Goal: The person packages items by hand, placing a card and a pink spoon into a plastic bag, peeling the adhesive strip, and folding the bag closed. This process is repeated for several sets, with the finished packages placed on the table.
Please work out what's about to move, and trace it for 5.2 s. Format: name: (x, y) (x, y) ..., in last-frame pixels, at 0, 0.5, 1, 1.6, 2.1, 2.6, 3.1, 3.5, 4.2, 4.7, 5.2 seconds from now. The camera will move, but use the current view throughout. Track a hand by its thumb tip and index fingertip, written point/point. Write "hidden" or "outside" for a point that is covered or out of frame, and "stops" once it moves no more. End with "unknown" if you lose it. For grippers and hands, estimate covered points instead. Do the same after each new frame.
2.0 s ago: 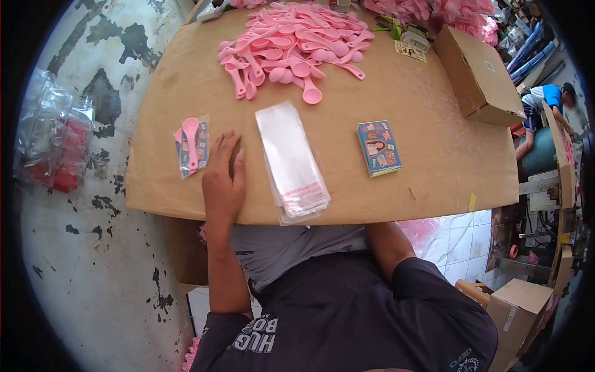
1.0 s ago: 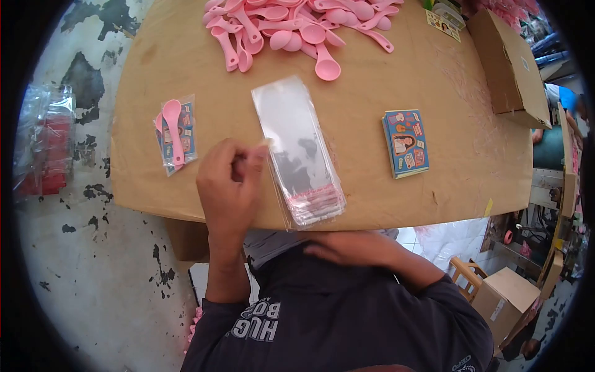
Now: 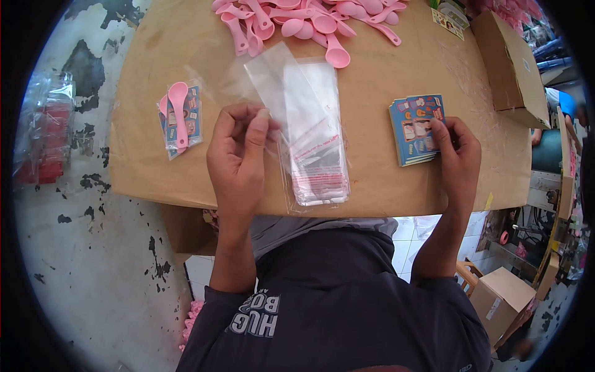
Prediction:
clear plastic bag: (244, 116) (283, 121) (213, 101) (293, 113) (306, 118) (314, 117) (335, 143) (329, 126) (251, 118) (226, 114) (255, 111)
blue illustrated card: (425, 124) (356, 148) (333, 145) (338, 124) (324, 121) (315, 125) (338, 152) (323, 125) (247, 120) (218, 114) (250, 109)
pink plastic spoon: (379, 28) (379, 28) (379, 28) (379, 28) (379, 28) (379, 28) (379, 28) (379, 28) (380, 26) (381, 119) (322, 140)
left hand: (260, 113)/(263, 106) (296, 125)/(286, 135) (206, 105)/(204, 93) (290, 115)/(288, 90) (310, 119)/(310, 97) (327, 127)/(302, 66) (306, 116)/(278, 39) (351, 130)/(355, 72) (227, 99)/(258, 70) (186, 105)/(212, 71) (228, 96)/(263, 61)
right hand: (437, 117)/(435, 124) (378, 143)/(372, 137) (351, 144)/(353, 139) (362, 128)/(355, 119) (360, 134)/(357, 123) (352, 134)/(343, 118) (352, 149)/(358, 145) (349, 143)/(381, 130) (396, 40)/(401, 27) (408, 132)/(403, 121) (375, 165)/(367, 143)

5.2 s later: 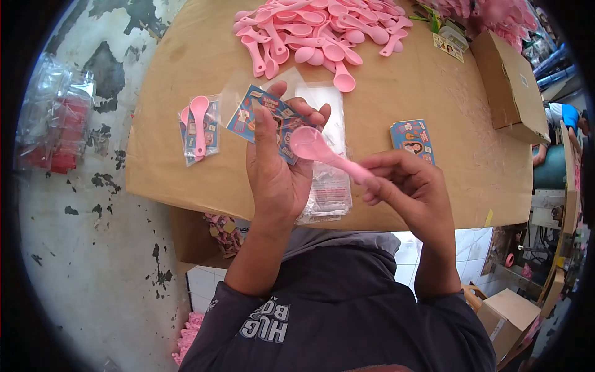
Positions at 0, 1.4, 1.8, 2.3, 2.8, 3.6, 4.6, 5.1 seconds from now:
clear plastic bag: (270, 126) (330, 145) (324, 151) (376, 148) (366, 166) (382, 179) (383, 185) (368, 171)
blue illustrated card: (266, 124) (328, 139) (321, 143) (376, 162) (361, 181) (376, 197) (376, 201) (366, 177)
pink plastic spoon: (327, 155) (319, 128) (311, 128) hidden hidden hidden hidden hidden
left hand: (248, 109)/(279, 83) (321, 122)/(349, 108) (312, 111)/(351, 103) (342, 130)/(357, 98) (373, 162)/(361, 107) (388, 188)/(379, 130) (382, 190)/(381, 138) (373, 158)/(371, 142)
right hand: (372, 177)/(366, 158) (357, 163)/(383, 130) (392, 165)/(382, 147) (386, 161)/(399, 115) (397, 135)/(406, 111) (443, 131)/(455, 120) (432, 139)/(441, 129) (459, 151)/(458, 129)

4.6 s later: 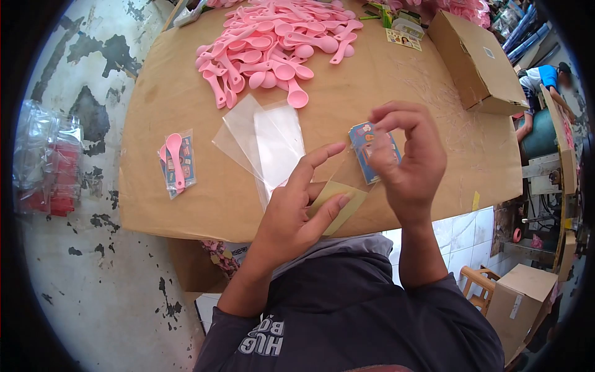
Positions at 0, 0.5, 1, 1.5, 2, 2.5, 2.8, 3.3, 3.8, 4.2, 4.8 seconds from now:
clear plastic bag: (339, 191) (317, 180) (319, 184) (316, 179) (319, 179) (325, 178) (323, 176) (336, 181) (338, 199) (331, 188) (169, 159)
blue illustrated card: (336, 206) (316, 186) (318, 191) (315, 185) (317, 185) (324, 184) (322, 180) (335, 185) (338, 197) (332, 189) (171, 161)
left hand: (339, 196)/(330, 146) (317, 167)/(317, 152) (321, 173)/(319, 156) (317, 168)/(314, 150) (319, 168)/(315, 151) (325, 167)/(320, 149) (325, 165)/(319, 148) (321, 166)/(322, 147) (296, 180)/(302, 173) (326, 193)/(309, 141) (166, 171)/(157, 160)
right hand: (377, 136)/(384, 124) (409, 141)/(403, 119) (385, 137)/(382, 128) (446, 119)/(451, 108) (452, 112)/(455, 97) (450, 117)/(459, 98) (434, 125)/(439, 104) (358, 159)/(351, 150) (372, 170)/(360, 170) (350, 185)/(362, 149) (447, 126)/(439, 110)

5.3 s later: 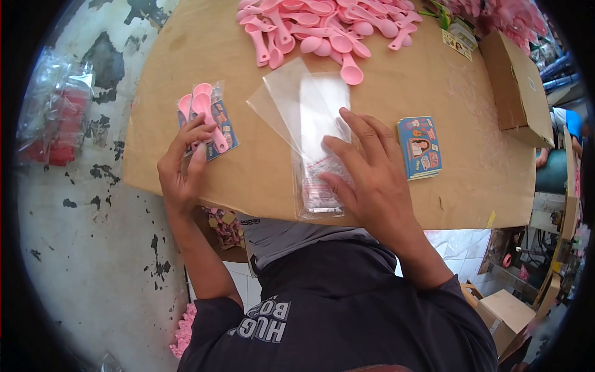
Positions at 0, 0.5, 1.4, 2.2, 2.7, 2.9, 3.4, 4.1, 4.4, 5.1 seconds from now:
clear plastic bag: (296, 121) (312, 136) (312, 120) (333, 135) (332, 134) (331, 133) (338, 150) (356, 157) (339, 147) (264, 127)
blue illustrated card: (420, 146) (420, 146) (452, 136) (370, 169) (371, 151) (370, 152) (347, 149) (353, 156) (336, 144) (262, 127)
left hand: (202, 145)/(210, 135) (277, 163)/(289, 158) (315, 122)/(324, 105) (337, 137)/(344, 113) (355, 143)/(356, 119) (359, 143)/(360, 121) (375, 162)/(356, 107) (374, 132)/(353, 61) (340, 119)/(329, 53) (258, 101)/(280, 84)
right hand: (338, 167)/(337, 144) (342, 175)/(345, 163) (457, 139)/(458, 137) (392, 171)/(383, 160) (400, 162)/(392, 148) (403, 159)/(400, 147) (385, 159)/(377, 135) (381, 161)/(396, 162) (361, 164)/(378, 146) (375, 179)/(376, 166)

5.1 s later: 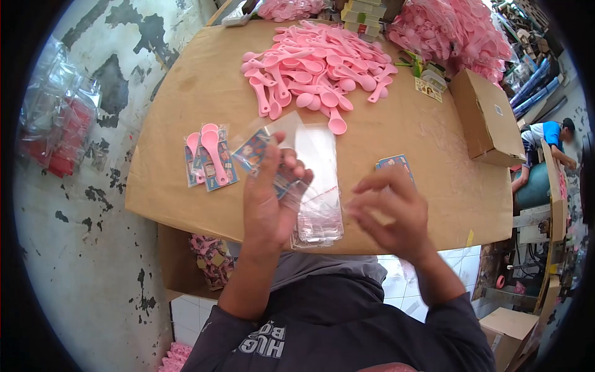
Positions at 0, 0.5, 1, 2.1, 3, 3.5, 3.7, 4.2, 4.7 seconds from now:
clear plastic bag: (271, 166) (270, 180) (256, 158) (320, 183) (345, 191) (358, 191) (353, 193) (366, 205) (359, 206)
blue illustrated card: (270, 166) (269, 178) (250, 156) (317, 177) (342, 179) (357, 211) (349, 209) (361, 223) (356, 213)
pink plastic spoon: (381, 87) (382, 86) (400, 121) (314, 183) (336, 175) (365, 180) (355, 183) (371, 203) (362, 191)
left hand: (268, 145)/(283, 133) (265, 166)/(282, 147) (235, 145)/(253, 122) (296, 162)/(326, 140) (330, 149)/(364, 145) (359, 183)/(364, 160) (357, 186)/(354, 159) (366, 208)/(362, 164) (363, 194)/(361, 176)
right hand: (357, 206)/(357, 194) (372, 98)/(376, 92) (406, 142)/(405, 126) (352, 215)/(364, 198) (362, 195)/(355, 181) (365, 199)/(387, 147) (378, 186)/(398, 152) (386, 173)/(391, 160) (474, 161)/(480, 159)

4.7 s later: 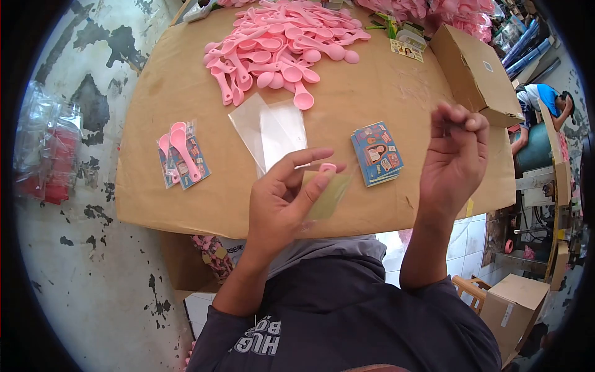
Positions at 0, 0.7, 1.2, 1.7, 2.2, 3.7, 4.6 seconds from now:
clear plastic bag: (325, 186) (321, 175) (331, 188) (331, 181) (184, 150) (204, 159) (204, 159)
blue illustrated card: (324, 194) (322, 182) (329, 191) (331, 187) (184, 151) (196, 163) (196, 163)
pink plastic spoon: (327, 169) (321, 160) (328, 168) (331, 160) (185, 147) (198, 154) (198, 154)
clear plastic bag: (263, 135) (263, 135) (263, 135) (263, 135) (263, 135) (256, 168) (210, 160)
blue illustrated card: (377, 152) (377, 152) (377, 152) (377, 152) (377, 152) (387, 147) (300, 168)
left hand: (327, 173)/(326, 152) (304, 162)/(309, 144) (293, 173)/(301, 166) (325, 193)/(317, 148) (188, 164)/(177, 136) (263, 155)/(262, 149) (210, 149)/(214, 136)
right hand: (461, 121)/(467, 118) (345, 158)/(340, 150) (362, 164)/(353, 167) (352, 167)/(369, 141) (317, 177)/(317, 156) (389, 147)/(400, 154) (318, 167)/(321, 166)

